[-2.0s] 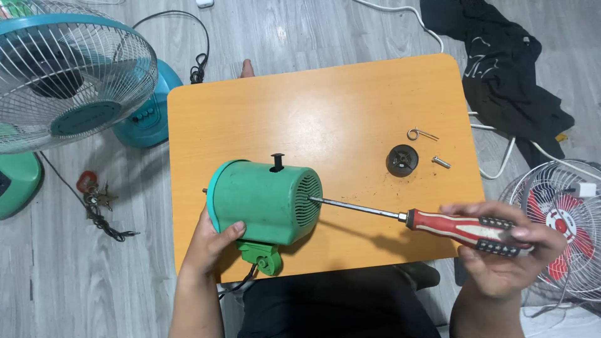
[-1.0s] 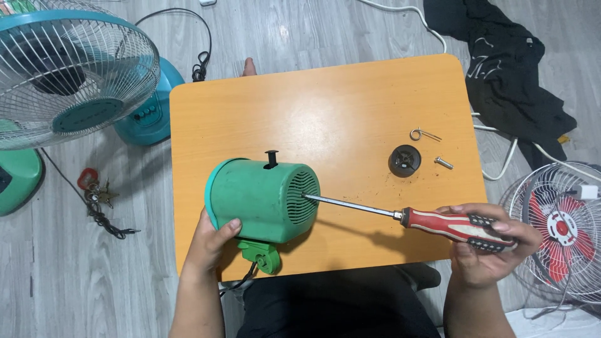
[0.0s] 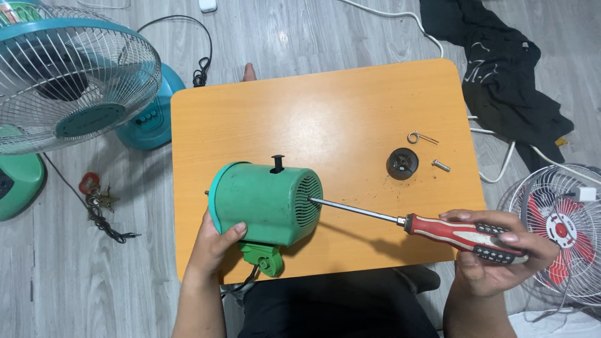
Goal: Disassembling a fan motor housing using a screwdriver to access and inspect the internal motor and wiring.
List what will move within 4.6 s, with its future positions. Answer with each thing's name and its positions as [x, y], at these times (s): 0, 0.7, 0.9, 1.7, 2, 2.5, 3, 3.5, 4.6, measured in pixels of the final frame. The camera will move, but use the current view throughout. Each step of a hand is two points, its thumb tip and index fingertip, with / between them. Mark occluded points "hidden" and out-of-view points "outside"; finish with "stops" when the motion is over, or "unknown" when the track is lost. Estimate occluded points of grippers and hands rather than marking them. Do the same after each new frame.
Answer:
green fan motor housing: [265, 205] [264, 204] [261, 203] [254, 215] [264, 214] stops
screwdriver with stars-and-stripes handle: [419, 225] [417, 222] [415, 222] [426, 214] [432, 208] [425, 225] [417, 239] [418, 247] [405, 248]
left hand: [244, 228]/[239, 196] [240, 228]/[238, 196] [236, 227]/[237, 197] [227, 236]/[230, 207] [253, 237]/[222, 183] [285, 251]/[260, 217] [300, 246]/[297, 239] [289, 241]/[287, 229] [283, 235]/[285, 216]
right hand: [464, 255]/[512, 240] [475, 258]/[508, 228] [460, 254]/[516, 236] [489, 231]/[522, 212] [495, 226]/[527, 209] [496, 236]/[525, 212] [496, 248]/[522, 219] [497, 268]/[528, 248] [471, 280]/[510, 264]

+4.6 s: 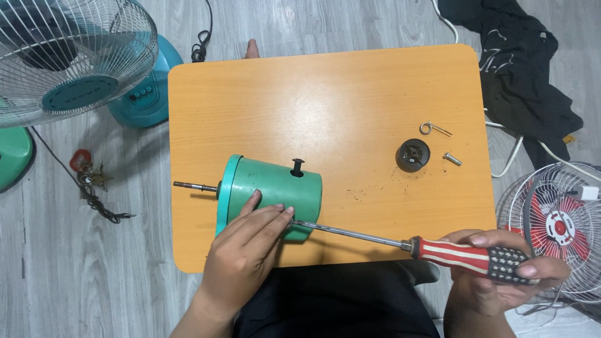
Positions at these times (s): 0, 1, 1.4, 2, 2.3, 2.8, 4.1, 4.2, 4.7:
green fan motor housing: [270, 199] [270, 199] [270, 199] [272, 206] [272, 207] [274, 201] [249, 200] stops
screwdriver with stars-and-stripes handle: [413, 247] [407, 231] [405, 207] [399, 196] [400, 197] [407, 195] [418, 254] stops
left hand: [287, 228]/[291, 209] [297, 234]/[298, 220] [292, 224]/[282, 196] [312, 219]/[271, 176] [313, 219]/[271, 177] [332, 224]/[284, 169] [265, 245]/[198, 175] stops
right hand: [481, 285]/[525, 271] [476, 248]/[506, 224] [466, 215]/[476, 193] [457, 200]/[458, 183] [459, 199]/[458, 184] [460, 197]/[458, 181] [495, 278]/[522, 251] [502, 287]/[527, 261] [475, 282]/[496, 260]

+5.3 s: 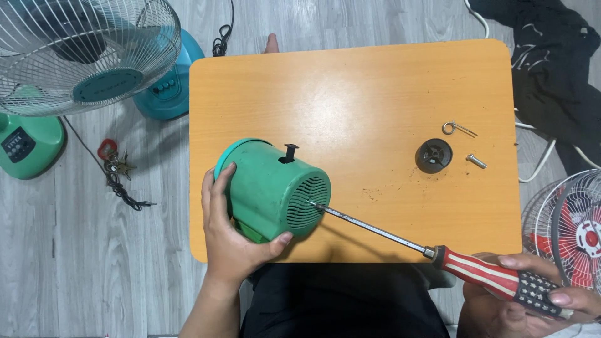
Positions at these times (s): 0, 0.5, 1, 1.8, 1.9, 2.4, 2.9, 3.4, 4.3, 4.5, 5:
green fan motor housing: [273, 190] [275, 191] [281, 192] [301, 193] [278, 203] stops
screwdriver with stars-and-stripes handle: [438, 255] [436, 256] [446, 247] [425, 199] [424, 193] [393, 197] [423, 196] [421, 196] [426, 194] [426, 198] [431, 194]
left hand: [293, 232]/[230, 166] [297, 233]/[234, 167] [306, 237]/[242, 169] [338, 246]/[284, 179] [351, 312]/[339, 232] outside outside outside outside outside outside
right hand: [507, 305]/[558, 295] [504, 307]/[558, 300] [511, 285]/[570, 284] [478, 207]/[497, 197] [478, 199]/[495, 188] [439, 202]/[451, 191] [473, 200]/[487, 188] [472, 200]/[487, 188] [477, 199]/[492, 186] [477, 204]/[491, 191] [486, 195]/[502, 190]

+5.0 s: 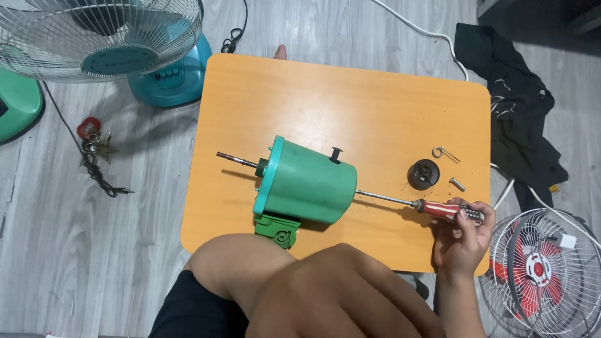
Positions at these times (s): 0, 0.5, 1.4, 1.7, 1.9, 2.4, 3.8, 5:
green fan motor housing: [305, 184] [305, 184] [305, 184] [305, 184] [305, 184] [305, 184] [325, 177] [315, 153]
left hand: [369, 336]/outside outside outside outside [423, 333]/outside [356, 162]/[358, 113] [347, 210]/[365, 146] [332, 191]/[294, 122]
right hand: [467, 211]/[479, 208] [466, 212]/[479, 207] [465, 214]/[478, 206] [466, 213]/[479, 204] [464, 214]/[479, 206] [464, 213]/[479, 205] [462, 216]/[478, 207] [457, 232]/[476, 219]

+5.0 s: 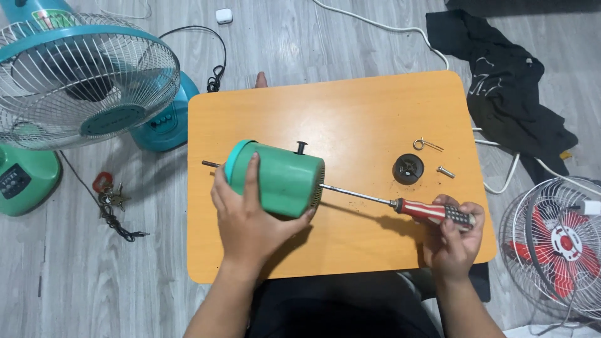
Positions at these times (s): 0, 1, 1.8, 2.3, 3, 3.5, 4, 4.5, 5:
screwdriver with stars-and-stripes handle: [397, 205] [401, 215] [401, 214] [406, 213] [399, 214] [403, 213] stops
left hand: [310, 209]/[256, 154] [292, 217]/[234, 160] [298, 216]/[240, 162] [304, 216]/[248, 159] [303, 215]/[246, 158] [304, 214]/[248, 155] stops
right hand: [445, 224]/[463, 207] [443, 249]/[481, 222] [445, 243]/[481, 221] [453, 240]/[490, 229] [433, 242]/[477, 225] [449, 243]/[476, 221] [453, 242]/[480, 213] [451, 236]/[492, 212] [455, 242]/[472, 218]

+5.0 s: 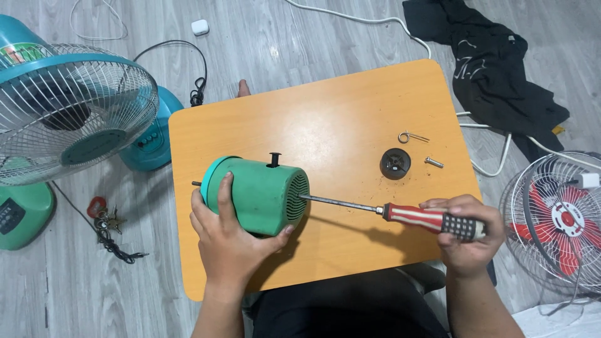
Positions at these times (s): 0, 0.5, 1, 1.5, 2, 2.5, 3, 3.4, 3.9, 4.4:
green fan motor housing: [255, 196] [258, 195] [260, 194] [267, 193] [262, 193] [259, 194] [260, 194] [261, 195] [261, 193] [274, 194]
screwdriver with stars-and-stripes handle: [393, 212] [393, 203] [392, 200] [389, 195] [385, 192] [384, 194] [381, 193] [382, 194] [383, 192] [392, 190]
left hand: [293, 224]/[229, 175] [296, 224]/[231, 174] [300, 222]/[235, 172] [308, 220]/[245, 171] [304, 219]/[240, 170] [302, 219]/[237, 172] [300, 220]/[237, 173] [302, 220]/[240, 175] [302, 218]/[239, 173] [317, 219]/[259, 176]
right hand: [443, 238]/[458, 212] [439, 226]/[464, 192] [438, 220]/[462, 188] [444, 194]/[446, 180] [430, 205]/[444, 174] [427, 207]/[456, 178] [436, 192]/[433, 182] [440, 190]/[434, 179] [429, 205]/[445, 173] [441, 184]/[447, 174]

